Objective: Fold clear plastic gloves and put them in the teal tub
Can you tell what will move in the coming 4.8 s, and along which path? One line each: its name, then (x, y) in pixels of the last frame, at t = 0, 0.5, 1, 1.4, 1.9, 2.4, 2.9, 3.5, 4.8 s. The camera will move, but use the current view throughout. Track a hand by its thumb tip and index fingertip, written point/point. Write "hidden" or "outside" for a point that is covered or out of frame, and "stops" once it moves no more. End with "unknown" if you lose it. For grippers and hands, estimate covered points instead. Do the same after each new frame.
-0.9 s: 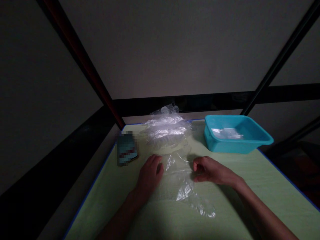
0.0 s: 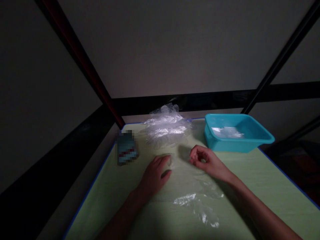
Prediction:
clear plastic glove: (186, 187) (184, 186) (182, 186) (183, 187) (182, 187) (181, 186) (180, 181) (183, 183) (186, 182)
left hand: (169, 171)/(172, 158) (159, 165)/(162, 153) (158, 164)/(161, 154) (156, 164)/(162, 156) (153, 163)/(159, 161) (166, 171)/(169, 156) (162, 168)/(161, 155) (171, 203)/(178, 184) (167, 201)/(175, 190)
right hand: (191, 161)/(194, 161) (187, 164)/(185, 156) (184, 152)/(184, 138) (194, 163)/(181, 154) (178, 172)/(176, 169) (174, 176)/(173, 157) (174, 173)/(172, 155) (213, 228)/(206, 225) (196, 167)/(187, 164)

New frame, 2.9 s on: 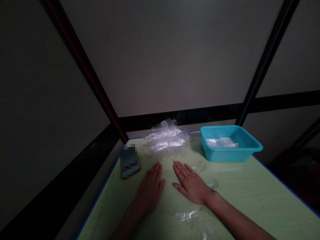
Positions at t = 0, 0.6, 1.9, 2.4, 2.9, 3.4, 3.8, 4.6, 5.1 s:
clear plastic glove: (181, 195) (183, 195) (186, 194) (179, 193) (191, 205) (189, 210) (190, 215) (188, 215) (185, 207)
left hand: (163, 182)/(163, 167) (172, 216)/(178, 195) (169, 215)/(176, 202) (178, 235)/(187, 222) (199, 226)/(206, 205) (166, 190)/(175, 174) (180, 189)/(182, 181) (172, 191)/(176, 186) (172, 192)/(179, 190)
right hand: (175, 186)/(172, 167) outside (195, 178)/(186, 175) (185, 174)/(175, 170) (194, 175)/(179, 175) (210, 175)/(196, 171) (198, 183)/(196, 185) outside outside/(199, 235)

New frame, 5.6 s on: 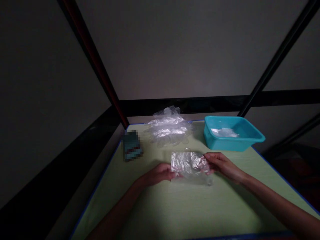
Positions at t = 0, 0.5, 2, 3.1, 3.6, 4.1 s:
left hand: (176, 174)/(182, 173) (181, 166)/(179, 169) (179, 162)/(179, 163) (178, 162)/(179, 163) (177, 164)/(172, 154) (172, 168)/(170, 151)
right hand: (204, 155)/(200, 163) (210, 157)/(209, 154) (209, 167)/(208, 160) (207, 166)/(206, 157) (206, 167)/(205, 159) (209, 172)/(208, 163)

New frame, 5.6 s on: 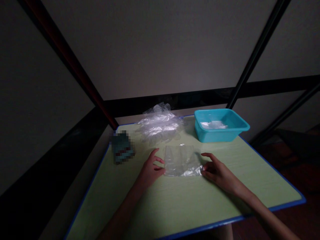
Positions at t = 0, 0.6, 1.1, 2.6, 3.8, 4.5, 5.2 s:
clear plastic glove: (182, 161) (183, 161) (183, 161) (183, 170) (183, 172) (182, 159) (181, 159)
left hand: (164, 170)/(160, 150) (182, 186)/(183, 165) (175, 179)/(179, 168) (179, 143)/(179, 142) (166, 172)/(172, 172) (167, 163)/(164, 153) (165, 160)/(166, 151)
right hand: (204, 171)/(201, 157) (190, 189)/(187, 163) (206, 176)/(203, 177) (208, 174)/(203, 176) (206, 180)/(195, 174) (196, 155)/(193, 147) (195, 153)/(190, 145)

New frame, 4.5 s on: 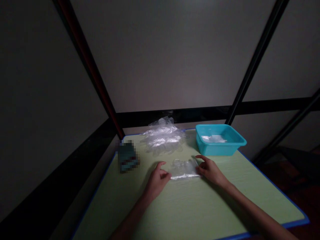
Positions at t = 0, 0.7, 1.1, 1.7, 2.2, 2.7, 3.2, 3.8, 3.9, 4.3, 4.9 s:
clear plastic glove: (184, 170) (184, 170) (185, 169) (183, 169) (184, 175) (184, 175) (185, 173) (182, 164) (181, 164) stops
left hand: (169, 174)/(167, 164) (168, 170)/(169, 162) (183, 177)/(182, 161) (183, 182)/(177, 161) (166, 166)/(166, 153) (181, 182)/(181, 175) (180, 182)/(184, 172) (176, 171)/(173, 159) (175, 170)/(170, 156) (174, 169)/(164, 153) (178, 173)/(182, 160)
right hand: (198, 167)/(195, 159) (196, 165)/(192, 157) (189, 178)/(188, 160) (190, 177)/(188, 159) (201, 181)/(194, 166) (198, 183)/(199, 185) (199, 182)/(193, 183) (186, 157)/(185, 156) (188, 155)/(186, 154) (180, 177)/(175, 160) unknown

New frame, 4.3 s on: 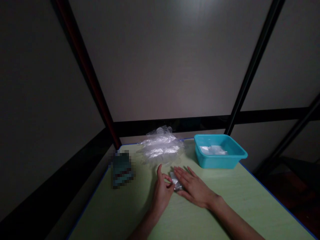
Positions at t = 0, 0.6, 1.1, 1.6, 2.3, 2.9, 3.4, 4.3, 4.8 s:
clear plastic glove: (178, 180) (180, 181) (180, 184) (179, 182) (180, 179) (181, 174) (219, 145) (222, 153) (221, 152)
left hand: (172, 184)/(162, 165) (176, 189)/(180, 173) (180, 195)/(180, 178) (178, 199)/(179, 178) (174, 179)/(175, 184) (176, 175)/(175, 178) (194, 150)/(193, 153) (200, 151)/(198, 155) (200, 151)/(198, 155)

